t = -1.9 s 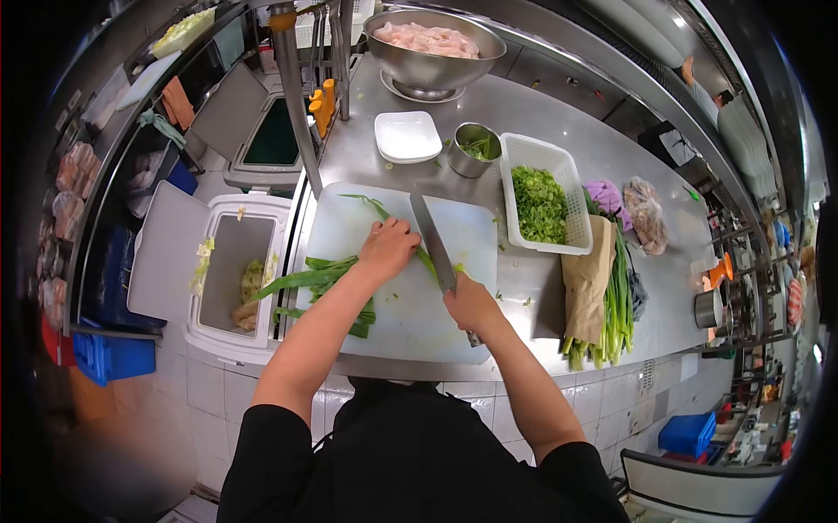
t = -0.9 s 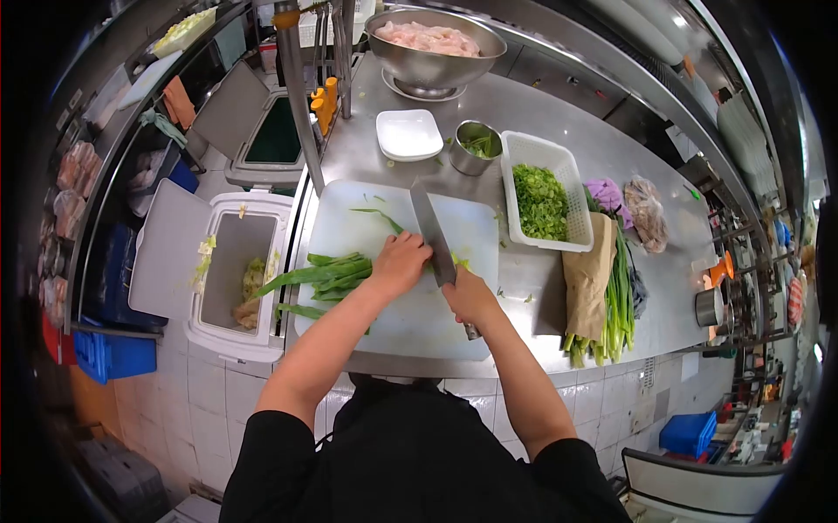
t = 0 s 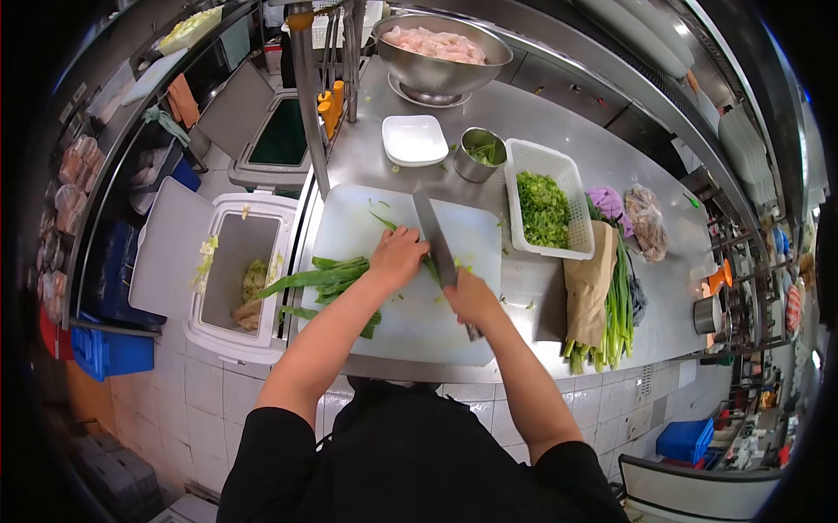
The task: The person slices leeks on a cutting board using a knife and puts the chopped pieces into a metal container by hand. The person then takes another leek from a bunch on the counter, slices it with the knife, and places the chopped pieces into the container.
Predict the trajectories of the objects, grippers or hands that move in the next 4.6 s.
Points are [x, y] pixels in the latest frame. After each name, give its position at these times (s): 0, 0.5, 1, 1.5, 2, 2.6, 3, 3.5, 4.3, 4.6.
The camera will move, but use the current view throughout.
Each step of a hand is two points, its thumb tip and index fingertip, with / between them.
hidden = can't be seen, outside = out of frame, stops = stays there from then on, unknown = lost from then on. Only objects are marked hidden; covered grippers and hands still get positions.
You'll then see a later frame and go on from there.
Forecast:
steel cleaver: [440, 251] [440, 246] [438, 256] [439, 246] [436, 250] [437, 245] [441, 244] [437, 240] [481, 310] [479, 301]
leek: [411, 243] [410, 242] [408, 243] [416, 250] [419, 254] [420, 255] [422, 263] hidden hidden hidden
left hand: [418, 253]/[421, 251] [417, 254]/[421, 251] [422, 264]/[426, 256] [406, 245]/[406, 245] [413, 252]/[415, 253] [415, 249]/[417, 250] [413, 254]/[415, 252] [408, 250]/[412, 247] [516, 253]/[519, 232] [626, 344]/[633, 342]
right hand: [450, 282]/[454, 279] [449, 277]/[455, 273] [447, 294]/[454, 288] [448, 280]/[452, 278] [448, 282]/[453, 280] [448, 279]/[450, 275] [455, 277]/[456, 273] [447, 272]/[448, 270] [492, 338]/[488, 333] [489, 354]/[486, 358]

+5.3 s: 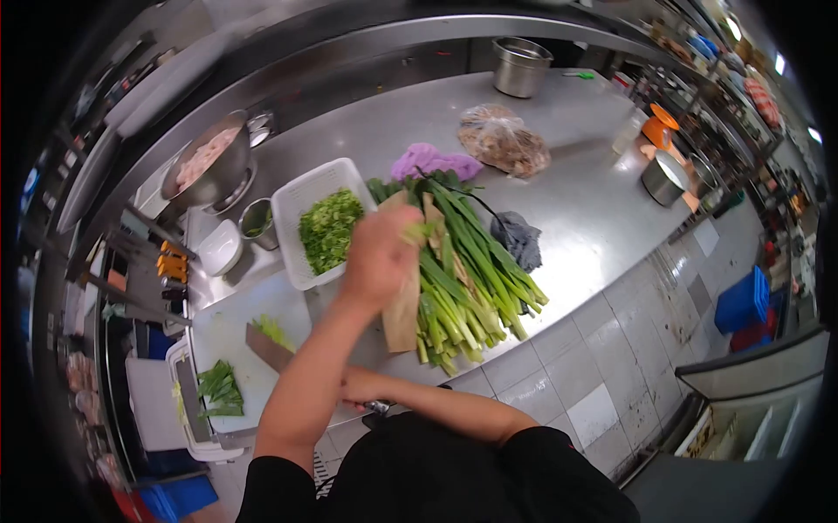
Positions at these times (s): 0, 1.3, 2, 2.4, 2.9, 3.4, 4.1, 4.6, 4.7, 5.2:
steel cleaver: [278, 353] [266, 359] [267, 357] [269, 356] [238, 343] [242, 342] [232, 340] stops
leek: [416, 231] [201, 351] [209, 347] [208, 339] stops
left hand: [411, 237]/[416, 215] [230, 362]/[229, 351] [237, 351]/[241, 345] [231, 348]/[235, 342] [239, 352]/[241, 348] [243, 350]/[245, 346] [242, 352]/[241, 349] [238, 352]/[235, 347] [238, 351]/[235, 346] [244, 350]/[244, 345]
right hand: [326, 391]/[330, 393] [286, 395]/[295, 380] [287, 393]/[295, 380] [290, 393]/[298, 380] [265, 369]/[267, 355] [268, 368]/[272, 354] [252, 363]/[258, 350] [260, 367]/[265, 354] [253, 366]/[261, 356] [253, 357]/[261, 349]

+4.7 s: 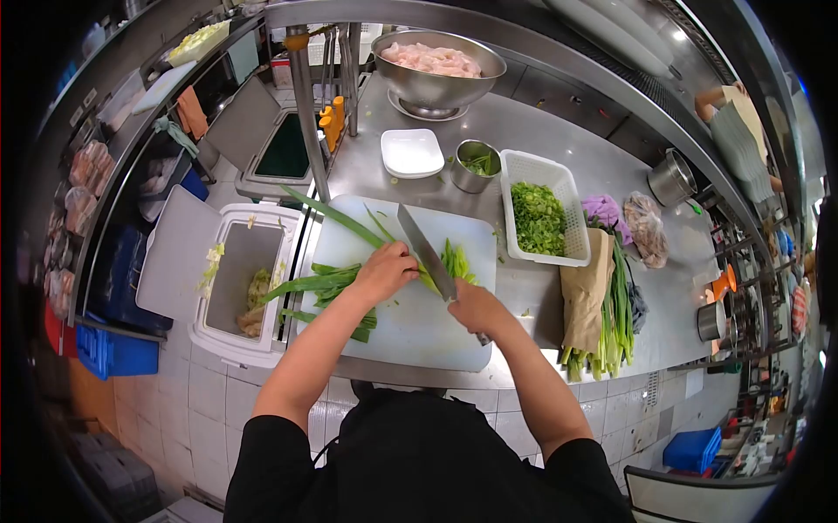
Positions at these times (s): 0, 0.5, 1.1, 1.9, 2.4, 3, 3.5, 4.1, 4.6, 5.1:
left hand: [415, 273]/[413, 265] [420, 275]/[421, 269] [418, 289]/[417, 283] [409, 252]/[410, 250] [412, 261]/[414, 257] [420, 271]/[422, 269] [410, 256]/[412, 255] [414, 270]/[417, 265] [396, 296]/[405, 290] [405, 305]/[412, 294]
right hand: [453, 303]/[459, 295] [455, 292]/[459, 287] [451, 293]/[454, 283] [455, 277]/[460, 273] [453, 286]/[456, 280] [449, 287]/[454, 284] [455, 283]/[458, 280] [447, 277]/[450, 274] [448, 286]/[451, 280] [449, 294]/[454, 290]

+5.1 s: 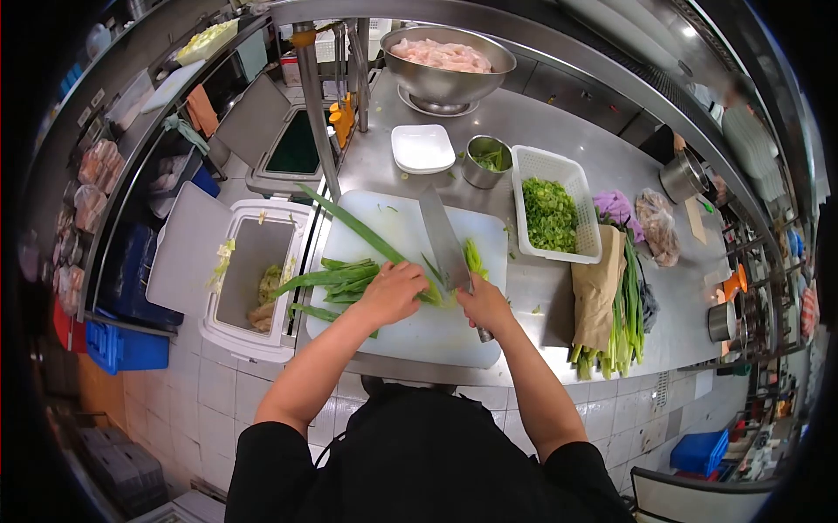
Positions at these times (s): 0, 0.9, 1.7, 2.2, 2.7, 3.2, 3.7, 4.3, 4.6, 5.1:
steel cleaver: [448, 250] [430, 258] [428, 257] [430, 253] [430, 257] [425, 254] [425, 260] [425, 260] [423, 253] [417, 250]
left hand: [415, 300]/[422, 289] [416, 282]/[419, 278] [260, 244]/[256, 230] [400, 264]/[401, 258] [404, 269]/[404, 262] [407, 274]/[409, 268] [411, 276]/[414, 273] [395, 267]/[397, 261] [398, 269]/[401, 263] [403, 275]/[407, 268]
right hand: [459, 290]/[464, 286] [451, 295]/[455, 290] [447, 293]/[449, 286] [453, 285]/[455, 281] [449, 294]/[454, 289] [443, 290]/[446, 281] [442, 296]/[446, 291] [441, 296]/[444, 289] [440, 291]/[445, 286] [431, 286]/[437, 279]

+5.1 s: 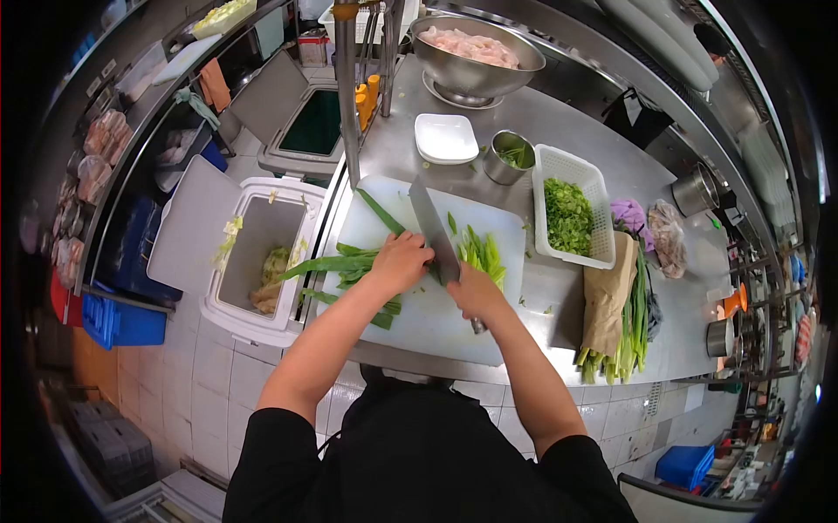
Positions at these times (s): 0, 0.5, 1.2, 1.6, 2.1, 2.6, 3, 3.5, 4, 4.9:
steel cleaver: [439, 242] [439, 246] [440, 241] [433, 245] [437, 234] [435, 242] [435, 235] [438, 228] [434, 230] [520, 251]
leek: [399, 231] [398, 232] [404, 236] [398, 230] [407, 238] [408, 242] [412, 245] [420, 248] [419, 250] hidden
left hand: [421, 267]/[426, 260] [409, 245]/[410, 240] [413, 253]/[415, 248] [414, 253]/[417, 250] [408, 244]/[410, 244] [414, 251]/[417, 248] [421, 254]/[423, 252] [413, 243]/[414, 242] [417, 246]/[419, 244] [437, 221]/[421, 204]
right hand: [452, 280]/[457, 273] [451, 285]/[455, 280] [453, 277]/[458, 275] [442, 280]/[447, 274] [452, 269]/[454, 265] [447, 281]/[450, 278] [449, 275]/[451, 269] [454, 262]/[458, 259] [449, 269]/[451, 265] [525, 288]/[529, 276]

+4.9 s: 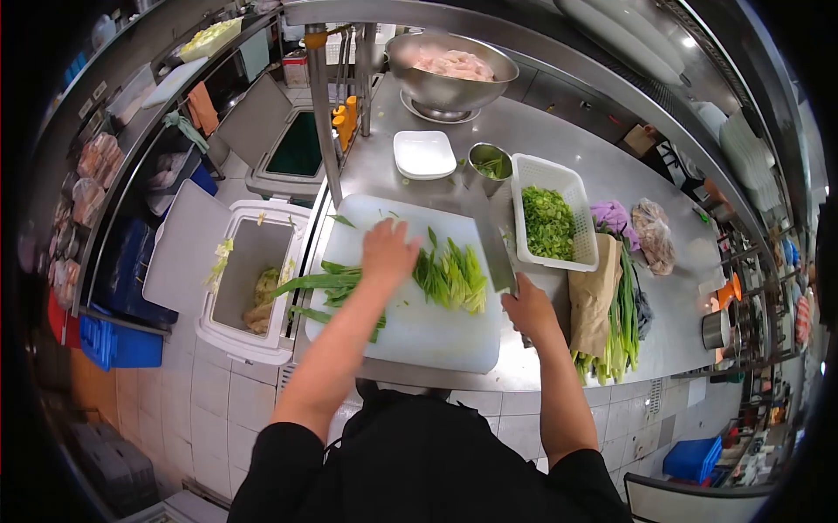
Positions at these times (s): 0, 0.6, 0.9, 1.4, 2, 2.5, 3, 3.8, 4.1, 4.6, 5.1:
steel cleaver: [498, 259] [490, 300] [511, 312] [464, 320] [536, 215] [516, 292] [509, 306] [497, 284] [468, 270] [473, 278] [473, 278]
pile of sliced leek pieces: [452, 275] [484, 302] [480, 286] [443, 258] [506, 152] [491, 166] stops
leek: hidden hidden hidden hidden hidden hidden hidden hidden hidden [680, 327] [693, 341]
left hand: [415, 235]/[400, 219] [465, 278]/[445, 248] [483, 309]/[478, 266] [445, 265]/[438, 253] [509, 159]/[505, 147] [482, 186]/[465, 187] [487, 197]/[477, 195] [264, 224]/[266, 222] [331, 211]/[331, 206] [637, 334]/[641, 330] [645, 345]/[640, 340]
right hand: [505, 294]/[508, 283] [515, 341]/[512, 322] [526, 349]/[520, 341] [475, 344]/[469, 337] [547, 242]/[543, 242] [529, 332]/[521, 323] [524, 348]/[517, 338] [509, 336]/[510, 303] [483, 316]/[482, 291] [631, 368]/[637, 365] [649, 369]/[643, 365]

